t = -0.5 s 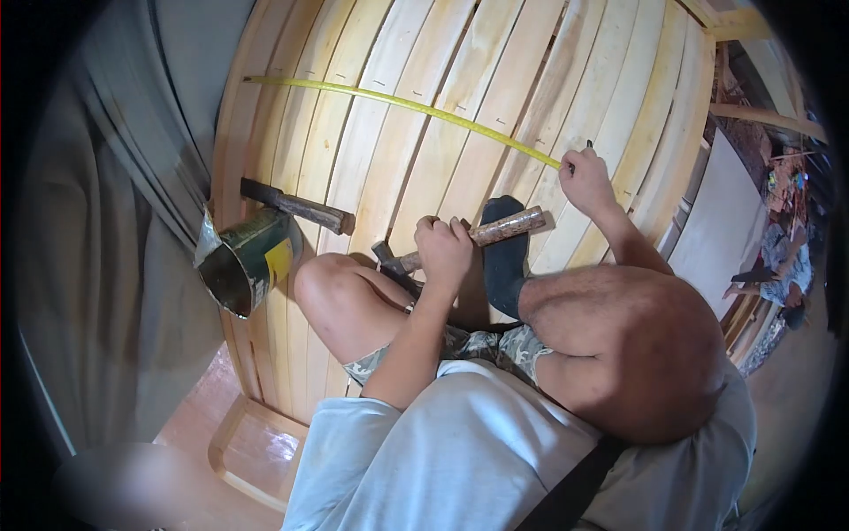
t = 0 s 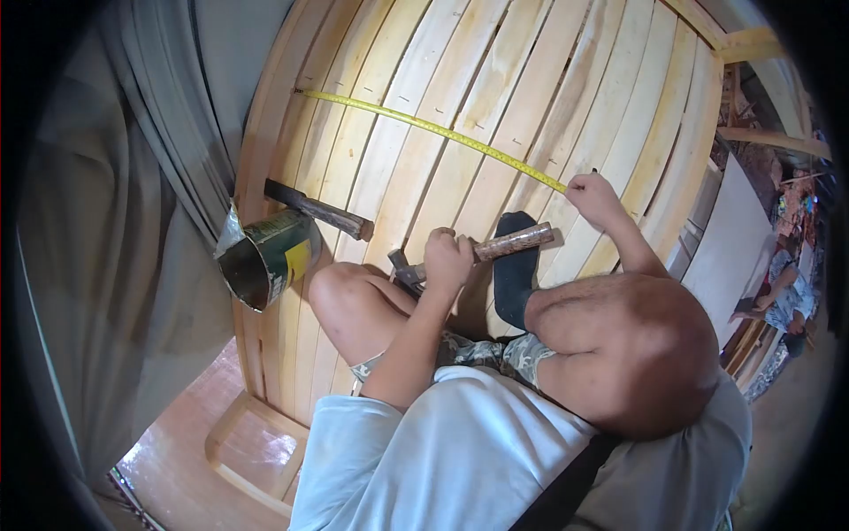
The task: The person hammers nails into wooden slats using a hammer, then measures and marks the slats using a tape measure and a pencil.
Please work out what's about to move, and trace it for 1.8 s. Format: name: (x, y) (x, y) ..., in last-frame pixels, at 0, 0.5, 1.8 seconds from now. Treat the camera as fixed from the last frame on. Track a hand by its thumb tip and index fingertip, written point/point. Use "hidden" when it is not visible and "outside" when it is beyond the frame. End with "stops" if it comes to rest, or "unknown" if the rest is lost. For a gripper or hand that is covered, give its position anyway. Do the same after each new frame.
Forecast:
yellow tape measure: (570, 192) (566, 217) hidden
left hand: (464, 236)/(455, 241) (300, 321)/(300, 318) (364, 400)/(370, 406)
right hand: (568, 192)/(570, 196) (550, 198)/(551, 207) (525, 298)/(521, 265)

